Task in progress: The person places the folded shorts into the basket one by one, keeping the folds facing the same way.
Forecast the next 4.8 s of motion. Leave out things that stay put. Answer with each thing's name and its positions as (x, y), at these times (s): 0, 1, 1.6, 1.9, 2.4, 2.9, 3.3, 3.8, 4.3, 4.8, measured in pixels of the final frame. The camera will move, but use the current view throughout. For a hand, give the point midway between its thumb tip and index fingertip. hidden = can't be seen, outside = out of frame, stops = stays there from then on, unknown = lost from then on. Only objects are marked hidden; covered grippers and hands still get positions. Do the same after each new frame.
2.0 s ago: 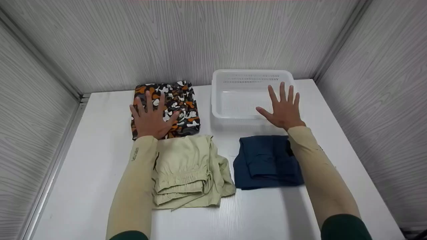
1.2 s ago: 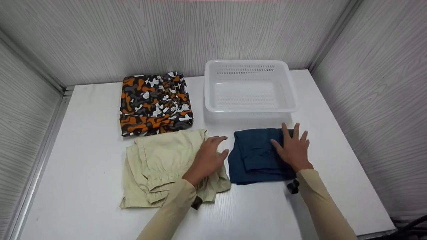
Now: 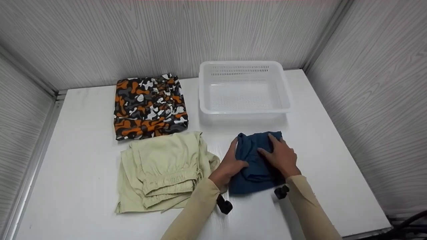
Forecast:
folded dark blue shorts: (258, 163) (238, 159) (244, 123) (246, 93) (244, 86) (239, 94) stops
folded light khaki shorts: (167, 172) (167, 172) (167, 172) (167, 172) (167, 172) (167, 172) (167, 172) (167, 172) (186, 169) (206, 163)
left hand: (239, 146) (218, 149) (218, 120) (219, 89) (224, 81) (229, 97) (231, 102) (191, 133) (200, 167) (223, 161)
right hand: (263, 138) (248, 147) (262, 113) (261, 82) (258, 75) (244, 92) (238, 98) (247, 106) (238, 145) (233, 148)

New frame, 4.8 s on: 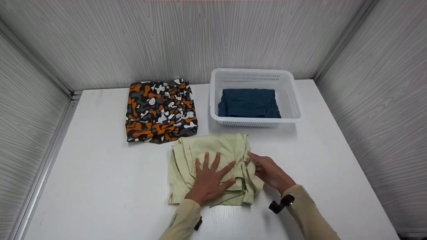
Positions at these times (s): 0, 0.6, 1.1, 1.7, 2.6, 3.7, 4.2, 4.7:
folded light khaki shorts: (214, 169) (222, 168) (224, 168) (227, 168) (245, 125) (252, 99) stops
left hand: (231, 168) (221, 160) (187, 158) (203, 159) (214, 123) (225, 92) (245, 108) (245, 106)
right hand: (242, 155) (243, 153) (247, 156) (245, 159) (270, 117) (272, 96) (252, 104) (253, 105)

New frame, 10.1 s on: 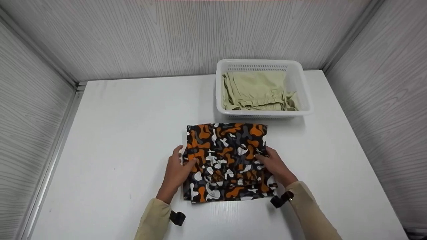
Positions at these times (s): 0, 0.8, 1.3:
left hand: (188, 148) (207, 150) (202, 157)
right hand: (251, 147) (255, 145) (259, 149)

